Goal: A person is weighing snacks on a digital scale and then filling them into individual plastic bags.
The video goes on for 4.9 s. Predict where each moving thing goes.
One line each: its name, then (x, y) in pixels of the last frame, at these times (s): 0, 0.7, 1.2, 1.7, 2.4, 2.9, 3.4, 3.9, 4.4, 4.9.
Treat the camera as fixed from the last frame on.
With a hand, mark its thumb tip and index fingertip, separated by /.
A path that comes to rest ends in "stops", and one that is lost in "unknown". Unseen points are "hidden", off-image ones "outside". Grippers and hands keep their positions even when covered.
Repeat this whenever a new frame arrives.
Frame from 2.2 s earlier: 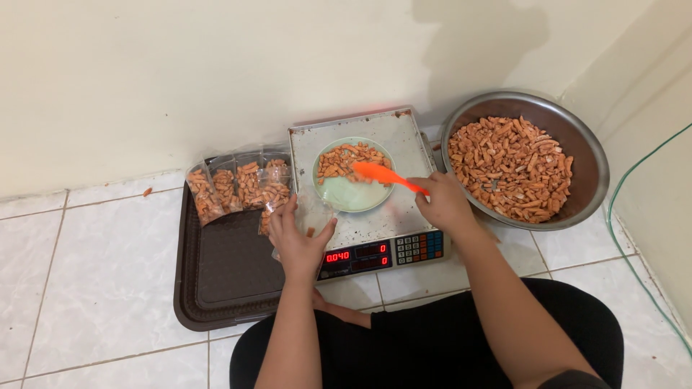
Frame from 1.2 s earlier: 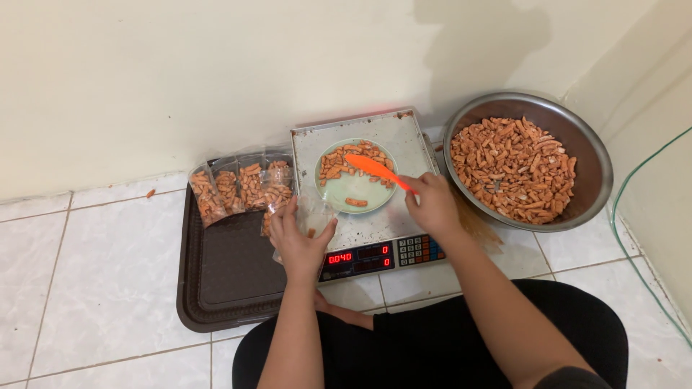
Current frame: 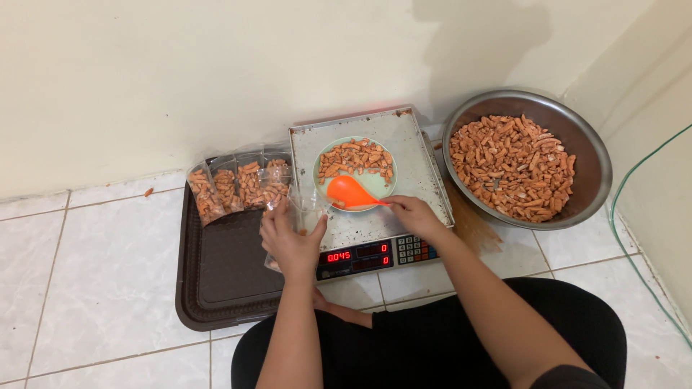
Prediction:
orange plastic spoon: (356, 196) (342, 178) (338, 176) (342, 193) (357, 197) (352, 173) (358, 164) (358, 180) (355, 183) (352, 190)
left hand: (326, 218)/(285, 199) (329, 222)/(290, 201) (316, 214)/(267, 200) (316, 215)/(268, 201) (319, 215)/(273, 199) (324, 222)/(284, 202) (331, 221)/(290, 196) (330, 219)/(284, 197) stops
right hand: (394, 206)/(384, 202) (387, 200)/(375, 186) (371, 210)/(360, 192) (379, 214)/(368, 200) (402, 203)/(389, 198) (397, 193)/(384, 185) (407, 193)/(392, 175) (395, 203)/(386, 189) (393, 203)/(380, 190) (391, 209)/(377, 200)

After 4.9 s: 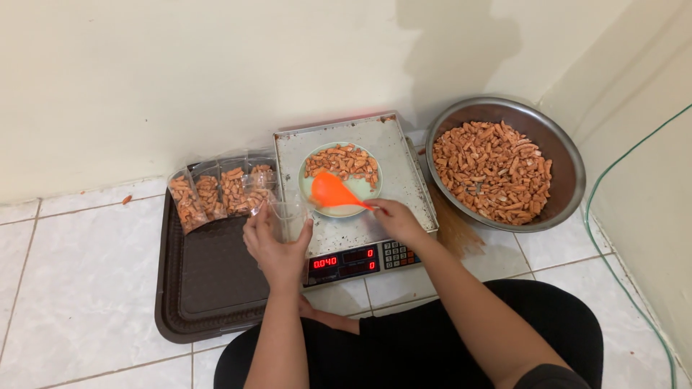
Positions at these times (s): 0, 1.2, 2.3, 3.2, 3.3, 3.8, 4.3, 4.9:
orange plastic spoon: (338, 194) (366, 169) (355, 172) (335, 199) (336, 199) (341, 174) (351, 182) (337, 201)
left hand: (312, 222)/(266, 202) (312, 225)/(272, 204) (314, 224)/(268, 203) (315, 224)/(268, 203) (317, 224)/(270, 202) (323, 230)/(281, 207) (318, 225)/(275, 202) (309, 222)/(261, 204)
right hand: (377, 213)/(364, 204) (402, 196)/(393, 182) (387, 204)/(377, 189) (377, 216)/(364, 209) (378, 216)/(364, 210) (391, 202)/(378, 189) (390, 204)/(378, 190) (378, 212)/(366, 208)

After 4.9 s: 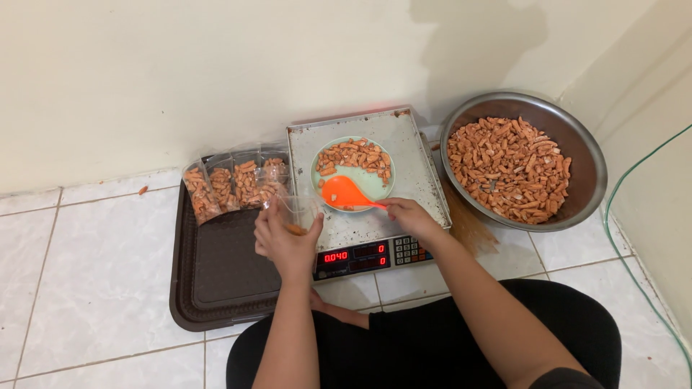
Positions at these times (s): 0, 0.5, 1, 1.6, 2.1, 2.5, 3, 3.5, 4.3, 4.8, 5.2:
orange plastic spoon: (349, 196) (351, 171) (370, 188) (357, 188) (342, 203) (350, 208) (340, 227) (354, 171) (345, 187) (345, 189) (354, 172)
clear plastic snack bag: (299, 221) (307, 223) (303, 223) (305, 223) (282, 216) (278, 215) (281, 218) (298, 226) (295, 219) (296, 218) (306, 218)
left hand: (322, 215)/(275, 196) (333, 221)/(289, 195) (326, 216)/(278, 195) (329, 218)/(283, 196) (308, 211)/(258, 201) (302, 207)/(250, 200) (304, 209)/(252, 199) (324, 222)/(285, 199) (318, 212)/(272, 196) (318, 214)/(273, 195) (329, 221)/(288, 199)
right hand: (390, 208)/(378, 203) (403, 203)/(387, 186) (402, 198)/(398, 191) (397, 197)/(392, 194) (381, 213)/(370, 202) (386, 214)/(378, 205) (383, 224)/(374, 222) (398, 195)/(388, 183) (384, 206)/(372, 191) (385, 210)/(374, 201) (395, 194)/(384, 185)

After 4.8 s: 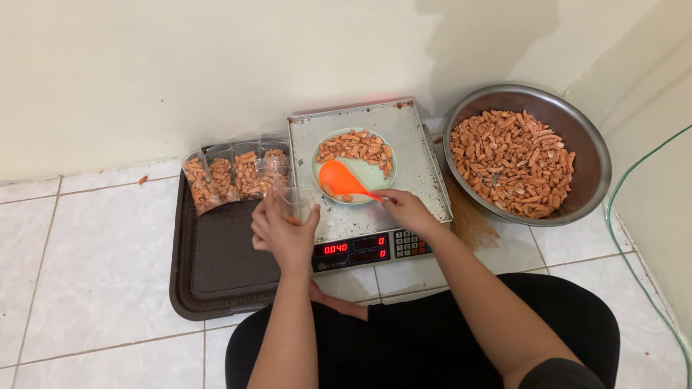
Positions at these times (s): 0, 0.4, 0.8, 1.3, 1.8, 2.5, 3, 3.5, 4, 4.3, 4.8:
orange plastic spoon: (345, 183) (353, 165) (359, 162) (357, 188) (347, 170) (393, 163) (398, 164) (389, 166) (351, 186) (353, 185) (377, 165)
left hand: (317, 208)/(271, 188) (328, 215)/(286, 192) (329, 213)/(288, 190) (322, 205)/(280, 189) (330, 213)/(291, 190) stops
right hand: (385, 204)/(374, 195) (395, 188)/(384, 178) (404, 189)/(392, 174) (397, 195)/(392, 193) (392, 192)/(384, 178) (426, 182)/(420, 171) (430, 180)/(425, 170) (420, 184)/(412, 174) (389, 194)/(381, 189) (391, 194)/(385, 190) (414, 182)/(406, 173)

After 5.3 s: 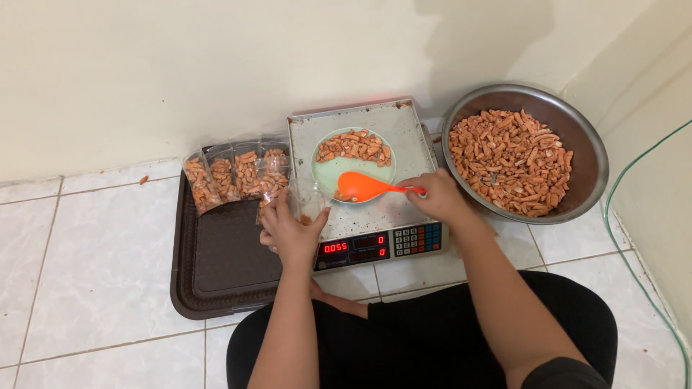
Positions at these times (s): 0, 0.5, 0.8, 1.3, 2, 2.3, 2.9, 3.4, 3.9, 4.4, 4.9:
orange plastic spoon: (368, 188) (368, 173) (360, 170) (366, 169) (353, 184) (353, 160) (397, 158) (390, 164) (383, 177) (353, 188) (352, 164)
right hand: (408, 195)/(401, 189) (409, 182)/(402, 179) (409, 183)/(398, 177) (399, 189)/(393, 180) (391, 194)/(383, 191) (397, 190)/(390, 177) (429, 179)/(421, 169) (425, 184)/(419, 174) (420, 193)/(414, 184) (390, 197)/(382, 194) (396, 191)/(387, 178)

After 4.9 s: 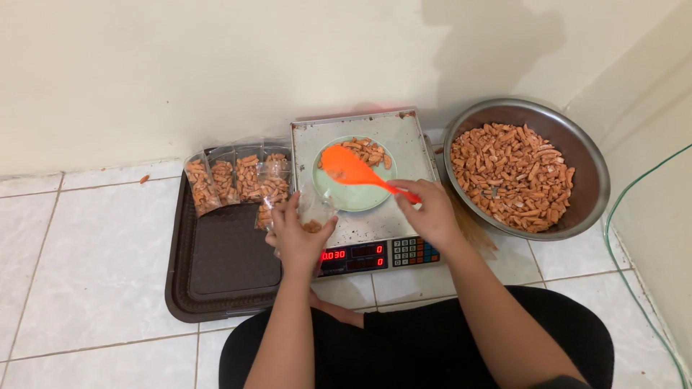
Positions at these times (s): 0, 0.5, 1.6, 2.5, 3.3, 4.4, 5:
orange plastic spoon: (355, 171) (392, 167) (353, 183) (376, 154) (378, 175) (343, 171) (378, 169)
left hand: (337, 221)/(298, 195) (323, 213)/(296, 200) (325, 210)/(283, 191) (321, 213)/(294, 193) (310, 209)/(280, 196) (331, 216)/(295, 193) (317, 210)/(292, 202)
right hand: (397, 199)/(389, 186) (419, 192)/(414, 181) (392, 200)/(384, 194) (417, 188)/(409, 173) (411, 197)/(403, 186) (394, 202)/(382, 186) (406, 195)/(402, 184)

